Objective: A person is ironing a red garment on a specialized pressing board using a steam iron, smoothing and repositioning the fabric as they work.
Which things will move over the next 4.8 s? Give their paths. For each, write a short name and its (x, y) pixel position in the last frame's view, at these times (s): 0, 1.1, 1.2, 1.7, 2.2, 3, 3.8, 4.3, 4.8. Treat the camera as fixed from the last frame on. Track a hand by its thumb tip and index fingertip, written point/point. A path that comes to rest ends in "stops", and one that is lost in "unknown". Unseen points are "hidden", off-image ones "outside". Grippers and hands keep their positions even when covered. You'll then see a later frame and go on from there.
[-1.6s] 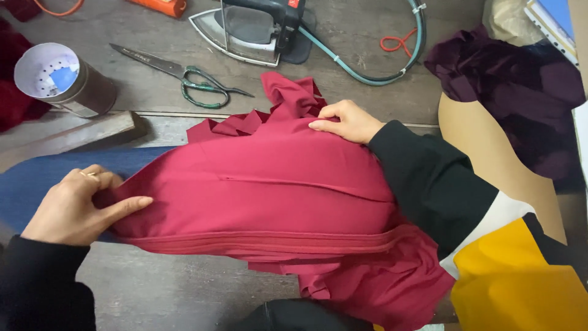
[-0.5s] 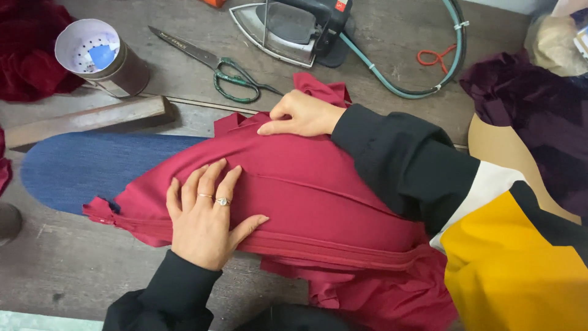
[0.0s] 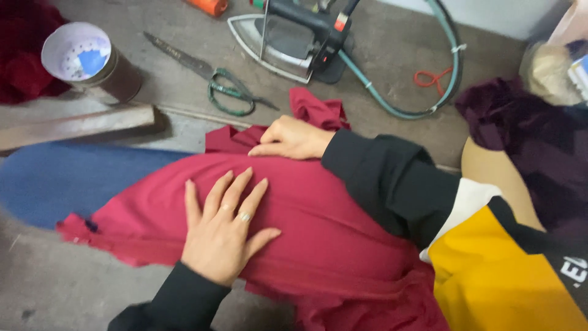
red garment: (285, 221) (297, 224) (302, 224) (302, 222) (288, 221) (271, 228) stops
steam iron: (289, 41) (394, 121) (441, 157) (477, 279) (422, 278) (327, 249) (232, 234) (383, 267) (504, 271)
wooden clapper block: (78, 127) (78, 127) (78, 127) (78, 127) (78, 127) (78, 127) (78, 127) (111, 122) (176, 155)
left hand: (280, 231)/(264, 181) (278, 237)/(266, 177) (288, 231)/(274, 176) (291, 224)/(287, 193) (254, 235)/(257, 179) (231, 242)/(251, 169) (58, 108)/(47, 87) (79, 143)/(92, 119) unknown
right hand: (251, 155)/(282, 147) (404, 81)/(424, 100) (460, 122)/(500, 150) (498, 259)/(539, 293) (433, 269)/(444, 278) (316, 249)/(366, 245) (212, 227)/(283, 227) (394, 272)/(405, 255) (526, 252)/(539, 274)

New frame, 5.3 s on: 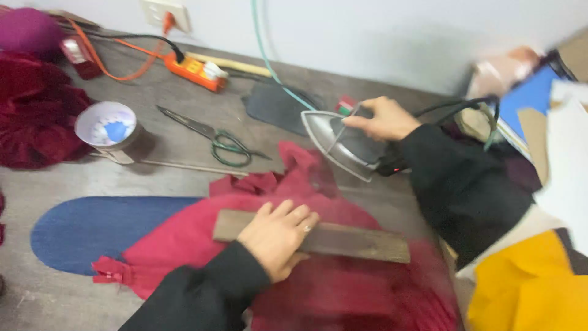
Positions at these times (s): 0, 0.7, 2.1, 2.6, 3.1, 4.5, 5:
red garment: (308, 267) (308, 267) (298, 248) (326, 297) (332, 297) (310, 257) (250, 245)
steam iron: (349, 143) (259, 108) stops
wooden clapper block: (312, 237) (43, 183) (17, 273) stops
left hand: (298, 254)/(312, 213) (36, 220)/(6, 199) (198, 237)/(186, 226) (198, 322)/outside outside unknown
right hand: (343, 120)/(358, 125) (247, 92)/(258, 86) (328, 167)/(326, 164) (380, 322)/(374, 316) (403, 317)/(401, 317) outside (398, 226)/(395, 230)

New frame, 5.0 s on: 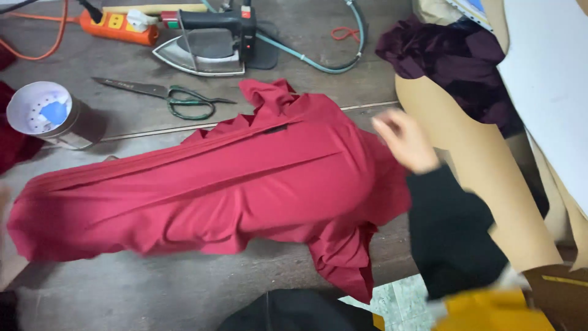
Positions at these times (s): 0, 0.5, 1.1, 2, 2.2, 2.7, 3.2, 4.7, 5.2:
red garment: (239, 184) (223, 184) (236, 181) (240, 184) (240, 185) (257, 173) (266, 170) (231, 192) (240, 187)
right hand: (375, 123)/(373, 129) (381, 205)/(348, 210) (403, 198)/(390, 201) (384, 203)/(371, 218) (370, 211)/(336, 221) (445, 160)/(426, 152) (551, 165)/(531, 137) (385, 140)/(366, 141) (376, 125)/(393, 139)

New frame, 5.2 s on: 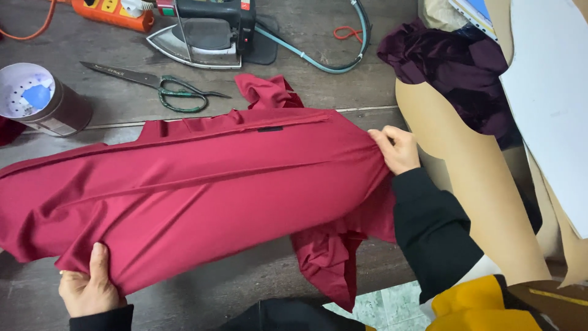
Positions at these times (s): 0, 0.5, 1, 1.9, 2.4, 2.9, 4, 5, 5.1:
red garment: (225, 188) (232, 183) (231, 188) (222, 195) (214, 204) (220, 185) (210, 176) (228, 179) (230, 179)
steam iron: (202, 39) (202, 39) (202, 39) (202, 39) (204, 41) (353, 87) (395, 169) (361, 172) (354, 170)
left hand: (97, 242)/(99, 245) (203, 230)/(198, 225) (346, 218)/(346, 218) (315, 185)/(322, 184) (292, 173)/(299, 168) (351, 207)/(355, 189) (329, 246)/(329, 236) (208, 201)/(179, 162) (206, 206)/(172, 157)
right hand: (371, 132)/(388, 147) (354, 112)/(340, 124) (334, 117)/(350, 121) (239, 13)/outside (178, 20)/(201, 22) (355, 56)/(394, 69) (402, 166)/(402, 162) (359, 167)/(363, 165) (347, 167)/(354, 166)

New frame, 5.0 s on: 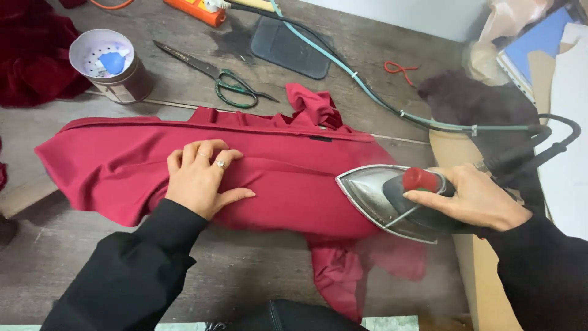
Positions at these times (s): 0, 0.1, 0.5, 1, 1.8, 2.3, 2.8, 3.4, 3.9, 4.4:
steam iron: (397, 200) (391, 197) (349, 184) (309, 175) (328, 176) (427, 207) (457, 198) (353, 71) (262, 39) (269, 46)
wooden clapper block: (28, 193) (28, 193) (28, 193) (28, 193) (23, 202) (36, 169) (308, 178) (279, 139) (157, 190) (63, 229)
left hand: (255, 195)/(238, 153) (251, 200)/(233, 148) (246, 207)/(228, 142) (202, 187)/(188, 146) (92, 192)/(69, 162) (29, 140)/(38, 125) (292, 199)/(297, 156) (263, 170)/(248, 129) unknown
right hand: (408, 195)/(409, 193) (398, 192)/(402, 193) (348, 179)/(363, 180) (295, 169)/(323, 172) (320, 162)/(345, 169) (437, 184)/(479, 197) (470, 172)/(514, 192) (346, 44)/(366, 55) (246, 20)/(263, 21) (355, 97)/(346, 113)

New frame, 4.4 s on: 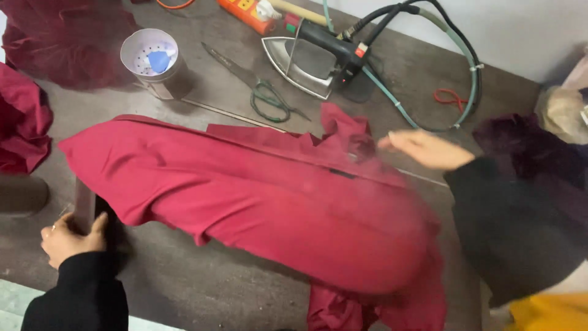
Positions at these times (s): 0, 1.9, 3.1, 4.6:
red garment: (276, 202) (331, 217) (324, 214) (446, 188)
wooden clapper block: (87, 207) hidden (115, 245) hidden
left hand: (100, 212)/(73, 212) (183, 143)/(146, 83) (269, 263)/(281, 260) (278, 77)/(340, 57)
right hand: (393, 135)/(379, 148) outside (447, 299)/(430, 295) outside

